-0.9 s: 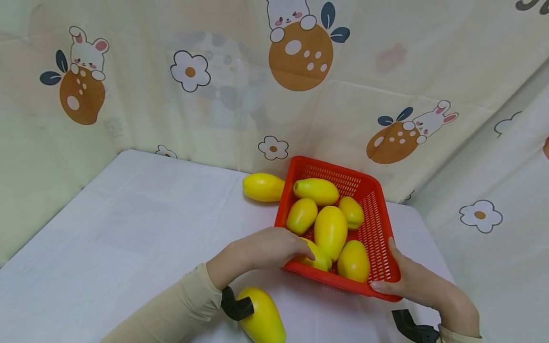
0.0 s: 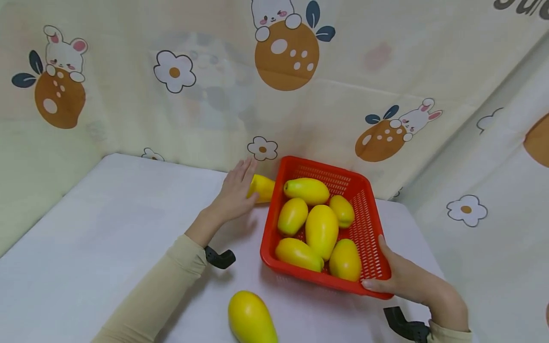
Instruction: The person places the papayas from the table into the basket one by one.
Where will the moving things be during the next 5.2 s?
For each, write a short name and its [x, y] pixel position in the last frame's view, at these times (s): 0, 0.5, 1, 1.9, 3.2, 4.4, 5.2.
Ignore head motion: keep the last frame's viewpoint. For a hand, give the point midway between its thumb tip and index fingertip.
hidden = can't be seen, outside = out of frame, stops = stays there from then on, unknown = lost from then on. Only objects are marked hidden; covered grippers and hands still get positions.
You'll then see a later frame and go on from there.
yellow papaya: [259, 189] [258, 190] [255, 196] [243, 210] [247, 158] [293, 180] [305, 198]
left hand: [267, 176] [274, 194] [269, 197] [254, 208] [254, 159] [299, 185] [311, 203]

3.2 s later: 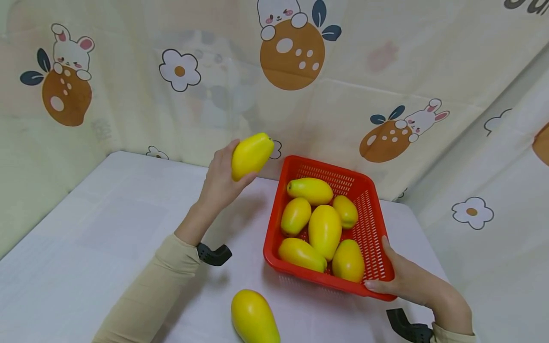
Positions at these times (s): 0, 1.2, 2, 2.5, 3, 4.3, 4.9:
yellow papaya: [251, 157] [298, 181] [310, 199] [311, 206] [313, 208] [315, 216] [313, 225]
left hand: [258, 158] [303, 185] [315, 203] [316, 208] [318, 210] [315, 217] [317, 222]

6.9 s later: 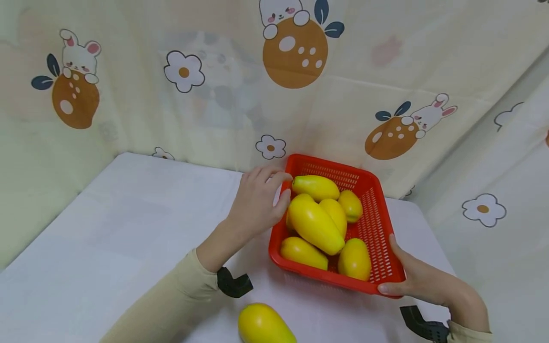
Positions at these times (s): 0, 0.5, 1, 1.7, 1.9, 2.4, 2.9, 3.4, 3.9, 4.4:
yellow papaya: [267, 328] [267, 328] [267, 328] [267, 328] [267, 328] [272, 332] [272, 327] [259, 316] [238, 292] [217, 271]
left hand: [299, 187] [328, 218] [340, 284] [315, 335] outside outside outside [279, 342] [260, 310] [243, 277]

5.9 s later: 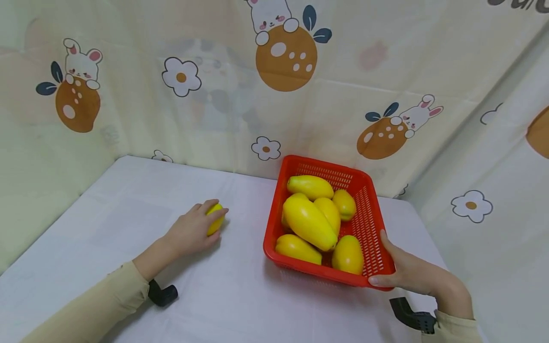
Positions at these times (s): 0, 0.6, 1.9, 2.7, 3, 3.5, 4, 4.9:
yellow papaya: [209, 220] [208, 214] [215, 198] [224, 188] [229, 183] [232, 179] [240, 178] [251, 178]
left hand: [234, 219] [232, 213] [238, 196] [247, 186] [252, 182] [255, 179] [263, 178] [272, 177]

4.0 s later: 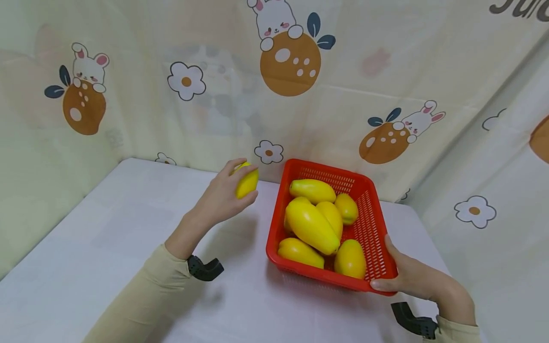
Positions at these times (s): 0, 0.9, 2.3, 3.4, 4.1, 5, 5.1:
yellow papaya: [244, 181] [254, 181] [278, 197] [294, 211] [313, 231] [323, 249] [323, 250]
left hand: [266, 181] [275, 181] [295, 191] [312, 211] [327, 238] [331, 248] [331, 248]

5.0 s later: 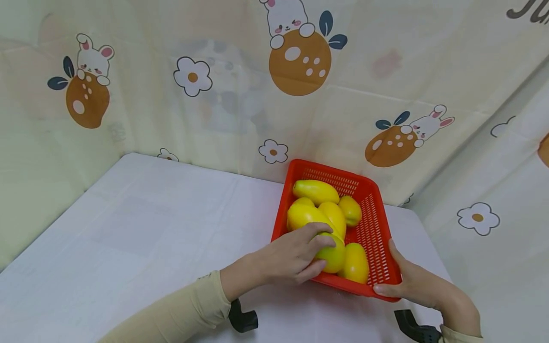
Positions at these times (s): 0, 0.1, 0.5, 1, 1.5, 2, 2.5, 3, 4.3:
yellow papaya: [329, 252] [329, 253] [332, 259] [334, 260] [338, 260] stops
left hand: [337, 251] [337, 252] [334, 262] [331, 263] [333, 260] [334, 260] [336, 259] [336, 254] [321, 245]

